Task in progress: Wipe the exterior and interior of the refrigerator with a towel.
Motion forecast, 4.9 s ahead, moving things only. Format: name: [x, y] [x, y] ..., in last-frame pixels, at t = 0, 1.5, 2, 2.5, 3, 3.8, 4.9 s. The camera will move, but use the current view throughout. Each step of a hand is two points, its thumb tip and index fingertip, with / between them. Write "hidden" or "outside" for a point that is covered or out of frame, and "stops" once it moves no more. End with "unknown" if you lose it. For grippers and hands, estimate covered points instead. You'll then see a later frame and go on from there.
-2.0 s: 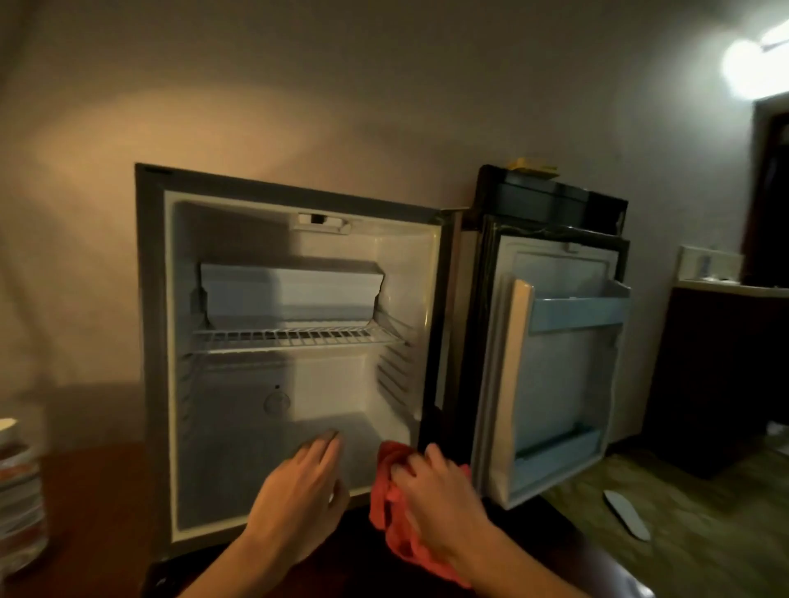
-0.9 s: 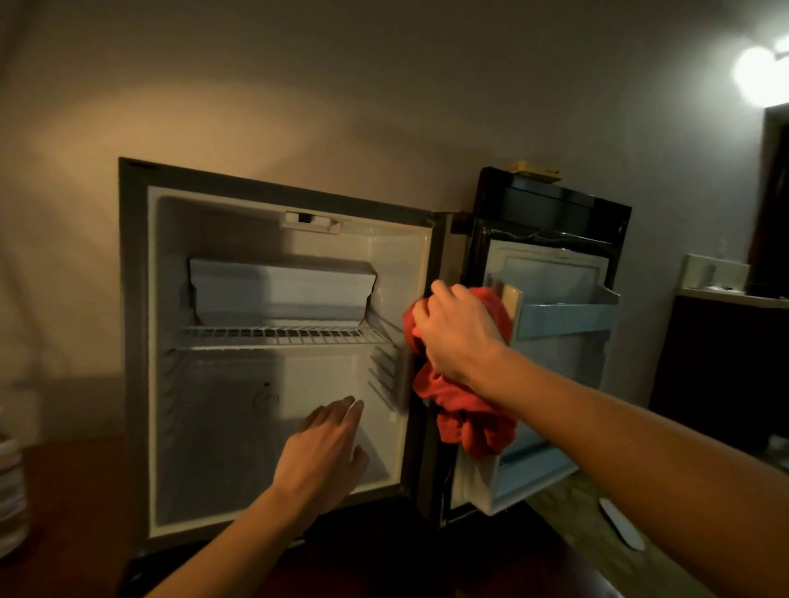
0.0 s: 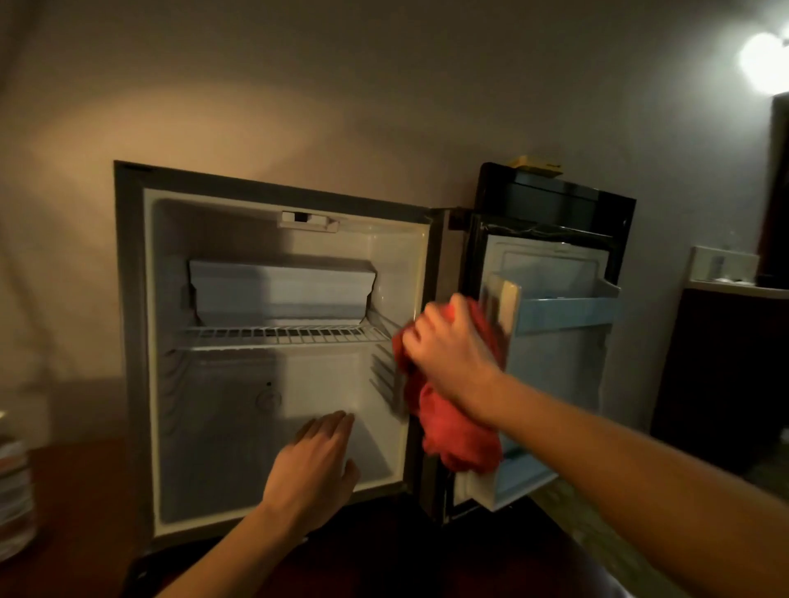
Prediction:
red towel: [449, 395] [482, 375] [467, 518] [449, 562] [440, 589] [618, 468] [559, 303]
mini fridge door: [540, 364] [540, 364] [540, 364] [540, 364] [540, 364] [533, 364] [601, 392]
left hand: [355, 463]/[352, 411] [370, 508]/[369, 444] [392, 489]/[389, 436] [397, 485]/[394, 430] [443, 470]/[443, 416] [541, 341]/[538, 280] [534, 332]/[538, 308]
right hand: [426, 347]/[415, 330] [484, 309]/[487, 277] [447, 506]/[460, 478] [438, 540]/[447, 523] [433, 582]/[432, 541] [594, 418]/[592, 384] [515, 227]/[483, 214]

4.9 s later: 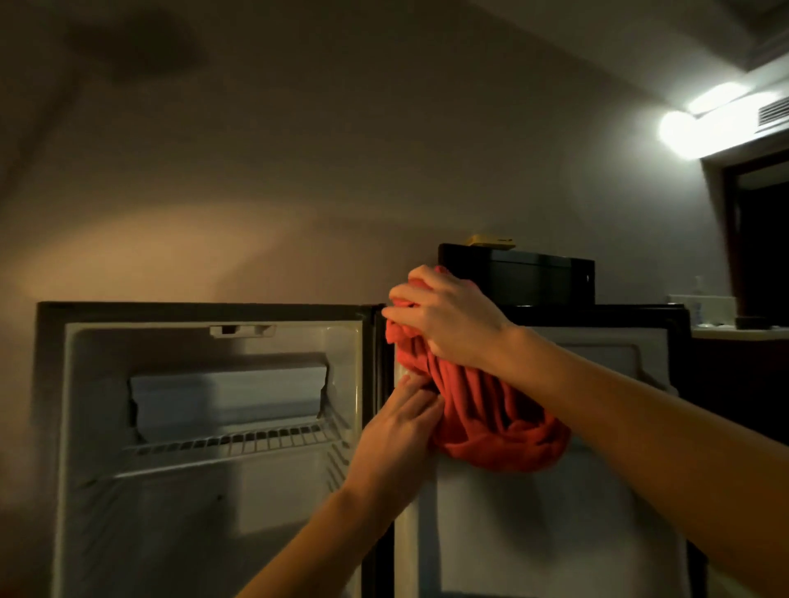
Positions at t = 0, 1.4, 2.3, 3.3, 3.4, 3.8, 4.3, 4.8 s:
red towel: [475, 395] [612, 421] [640, 443] [696, 591] [706, 591] outside outside outside
mini fridge door: [536, 487] [529, 490] [522, 481] [526, 480] [523, 480] [520, 476] [519, 472] [514, 470]
left hand: [452, 430]/[457, 401] [474, 431]/[453, 401] [476, 419]/[449, 402] [487, 405]/[452, 404] [484, 406]/[451, 405] [472, 407]/[447, 404] [479, 404]/[451, 397] [477, 403]/[449, 399]
right hand: [424, 323]/[393, 313] [557, 353]/[559, 308] [601, 362]/[589, 324] [662, 510]/[641, 474] [667, 504]/[646, 465] [650, 499]/[632, 457] outside/[639, 589] outside

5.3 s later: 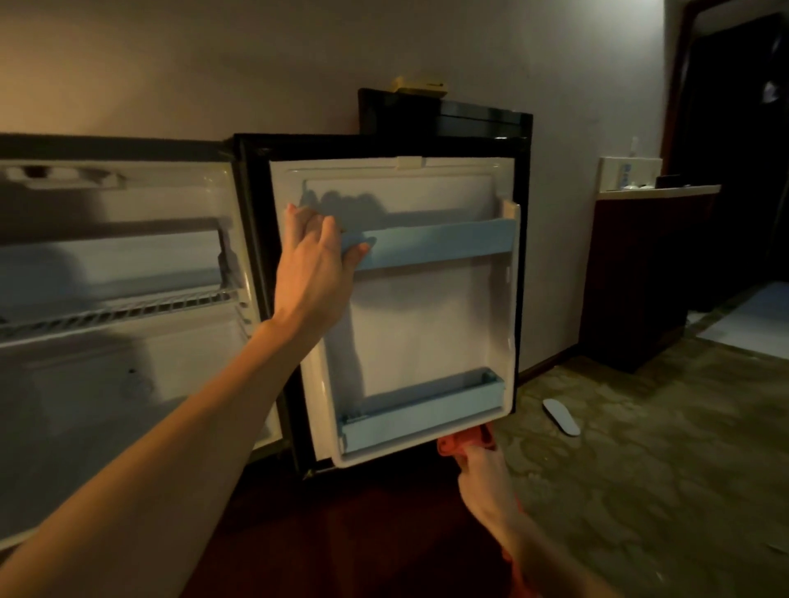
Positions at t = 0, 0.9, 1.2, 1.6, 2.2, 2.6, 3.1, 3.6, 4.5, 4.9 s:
red towel: [478, 454] [401, 499] [434, 490] [394, 500] [459, 495] [528, 501] [554, 409] [532, 449] [262, 462] [78, 542]
left hand: [363, 242]/[337, 240] [361, 240]/[337, 235] [360, 239]/[337, 236] [356, 242]/[335, 238] [356, 242]/[335, 239] [360, 241]/[336, 238] [361, 242]/[335, 242] [361, 244]/[338, 240] [201, 379]/[195, 307] outside
right hand: [470, 464]/[452, 453] [298, 539]/[297, 502] [333, 512]/[325, 468] [313, 524]/[279, 468] [443, 484]/[438, 470] [491, 458]/[491, 423] [551, 331]/[544, 304] [527, 406]/[527, 373] [241, 473]/[233, 438] outside

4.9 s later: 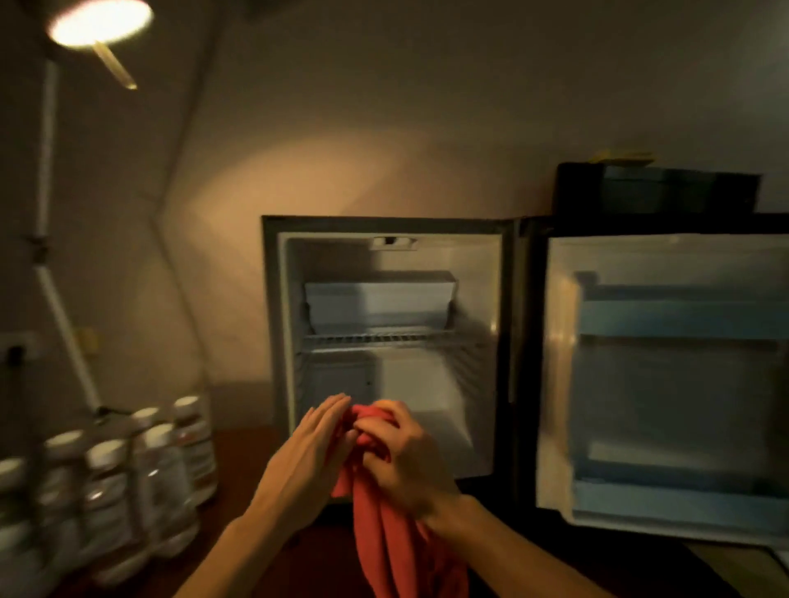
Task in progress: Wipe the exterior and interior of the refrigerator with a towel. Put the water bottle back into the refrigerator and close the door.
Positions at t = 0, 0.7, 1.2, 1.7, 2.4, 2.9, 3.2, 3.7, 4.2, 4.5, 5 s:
red towel: [388, 506] outside outside outside outside stops
clear water bottle with white cap: hidden outside outside outside outside outside [62, 549] [351, 425] [343, 396] [338, 388] [336, 388]
clear water bottle with white cap: hidden outside outside outside outside outside [194, 505] [401, 420] [377, 394] [370, 385] [366, 386]
left hand: [357, 433]/[351, 397] [47, 535]/[60, 499] outside/[91, 595] outside outside outside [111, 549]/[56, 544] [368, 437]/[349, 419] [357, 405]/[344, 396] [352, 397]/[328, 379] [348, 403]/[328, 400]
right hand: [363, 452]/[352, 421] [58, 554]/[59, 525] outside outside/[15, 577] outside outside [155, 535]/[214, 471] [379, 436]/[404, 399] [361, 405]/[376, 384] [354, 393]/[369, 379] [352, 398]/[368, 385]

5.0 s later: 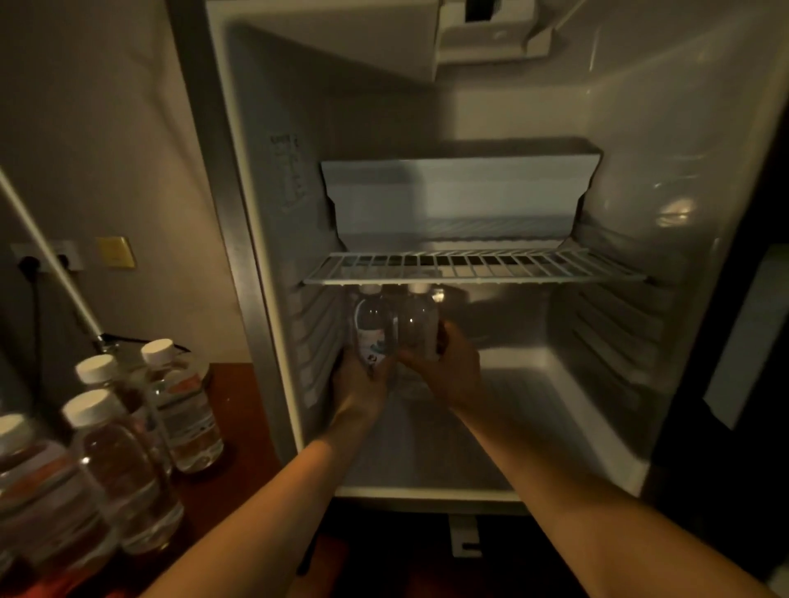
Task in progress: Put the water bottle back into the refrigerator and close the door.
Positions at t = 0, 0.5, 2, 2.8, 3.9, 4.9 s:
clear water bottle with white cap: [372, 335] [372, 317] stops
clear water bottle with white cap: [418, 335] [418, 315] stops
clear water bottle with white cap: outside outside outside outside [375, 368] [375, 363]
clear water bottle with white cap: [123, 472] [123, 472] [129, 469] [193, 502] [426, 370] [423, 361]
left hand: [391, 356]/[365, 349] [367, 463]/[348, 428] outside outside [401, 389]/[369, 370] [314, 509]/[290, 455]
right hand: [397, 351]/[422, 331] [371, 470]/[379, 431] [83, 513]/[141, 450] [126, 563]/[201, 479] [397, 389]/[419, 375] [320, 532]/[358, 431]

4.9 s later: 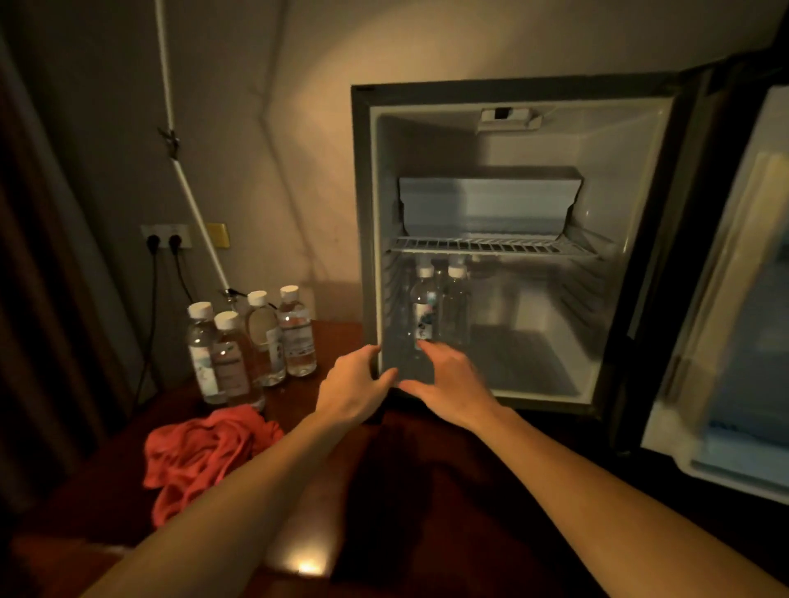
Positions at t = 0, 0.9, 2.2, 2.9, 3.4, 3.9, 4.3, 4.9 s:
clear water bottle with white cap: [206, 354] [206, 354] [291, 338] [501, 317] [503, 302] stops
clear water bottle with white cap: [237, 363] [237, 363] [347, 340] [544, 323] [536, 303] stops
left hand: [398, 367]/[381, 346] [207, 378]/[192, 374] [313, 362]/[291, 345] [516, 345]/[504, 335] [512, 322]/[497, 308] [513, 327]/[495, 312] [487, 361]/[481, 341] [303, 394]/[284, 363]
right hand: [400, 381]/[419, 338] [248, 390]/[252, 354] [326, 360]/[349, 338] [524, 330]/[540, 321] [518, 310]/[532, 301] [519, 313]/[533, 304] [485, 361]/[496, 340] [328, 412]/[339, 363]

